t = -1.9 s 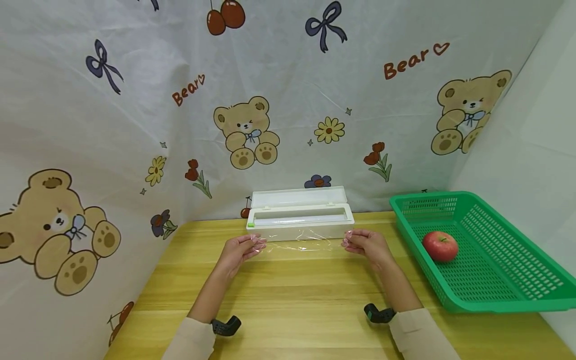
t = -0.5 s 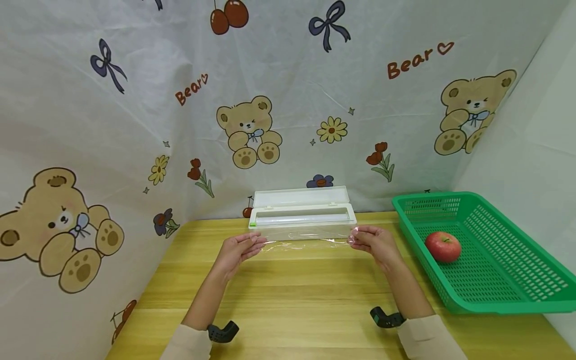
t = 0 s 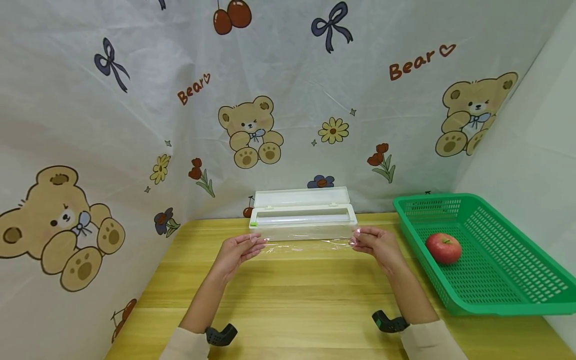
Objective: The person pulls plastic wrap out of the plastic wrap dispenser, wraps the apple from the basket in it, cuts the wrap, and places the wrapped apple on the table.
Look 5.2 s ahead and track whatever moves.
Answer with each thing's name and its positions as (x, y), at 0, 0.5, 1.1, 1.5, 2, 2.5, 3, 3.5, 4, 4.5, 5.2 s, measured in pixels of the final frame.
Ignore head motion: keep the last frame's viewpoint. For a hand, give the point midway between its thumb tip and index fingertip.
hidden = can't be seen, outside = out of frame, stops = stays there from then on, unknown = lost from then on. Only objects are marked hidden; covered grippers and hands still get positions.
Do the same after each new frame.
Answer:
clear plastic wrap sheet: (306, 237) (306, 237) (306, 237) (306, 237) (306, 239) (307, 240) (306, 243) (306, 244) (306, 247) (306, 249) (307, 254)
left hand: (260, 238) (260, 237) (260, 239) (259, 239) (259, 241) (257, 242) (256, 242) (255, 245) (254, 251) (253, 255) (252, 263)
right hand: (358, 234) (359, 234) (360, 233) (361, 233) (363, 234) (365, 235) (367, 238) (367, 239) (365, 243) (366, 245) (369, 253)

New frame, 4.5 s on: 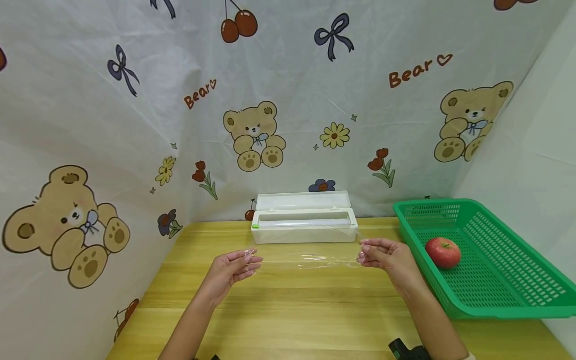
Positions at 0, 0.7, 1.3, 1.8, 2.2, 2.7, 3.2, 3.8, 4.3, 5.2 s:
clear plastic wrap sheet: (308, 250) (309, 256) (309, 260) (309, 260) (310, 261) (310, 262) (310, 264) (310, 269) (311, 275) (310, 281)
left hand: (256, 256) (255, 264) (254, 270) (254, 272) (253, 273) (252, 273) (251, 276) (253, 288) (256, 302) (255, 313)
right hand: (367, 247) (370, 255) (371, 262) (373, 266) (374, 266) (376, 267) (380, 271) (380, 285) (379, 297) (377, 314)

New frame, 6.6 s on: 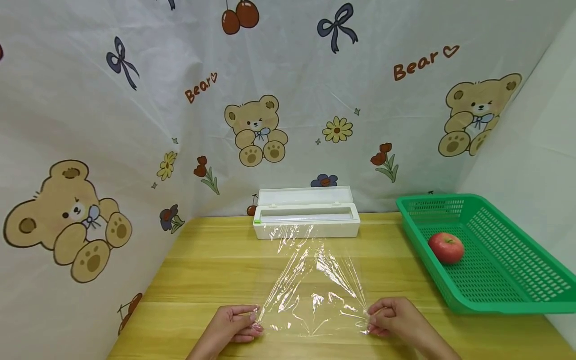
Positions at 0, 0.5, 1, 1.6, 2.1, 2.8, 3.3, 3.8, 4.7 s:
left hand: (261, 315) (261, 316) (260, 319) (253, 302) (261, 303) stops
right hand: (374, 322) (376, 323) (377, 326) (385, 314) (411, 270) (455, 239) (462, 237) (459, 240) (454, 243)

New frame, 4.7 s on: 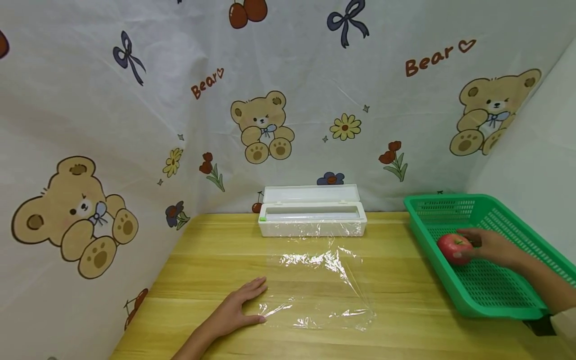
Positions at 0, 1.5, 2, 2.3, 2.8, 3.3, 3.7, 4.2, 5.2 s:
red apple: (455, 249) (456, 250) (460, 244) (459, 239) (469, 236) (477, 240) (468, 241) (440, 245) (373, 257)
right hand: (464, 245) (465, 249) (468, 243) (468, 237) (475, 235) (486, 237) (477, 239) (447, 242) (378, 256)

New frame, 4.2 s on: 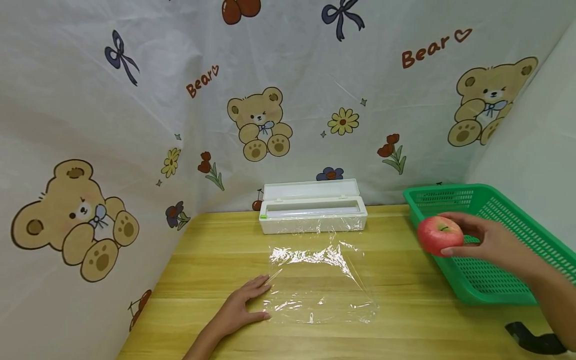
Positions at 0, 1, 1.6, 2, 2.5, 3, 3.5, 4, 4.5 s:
red apple: (440, 236) (374, 250) (344, 251) (334, 249) (326, 247) (320, 247) (317, 251) (316, 255) (314, 254)
right hand: (447, 233) (379, 249) (348, 251) (338, 250) (331, 247) (325, 247) (321, 251) stops

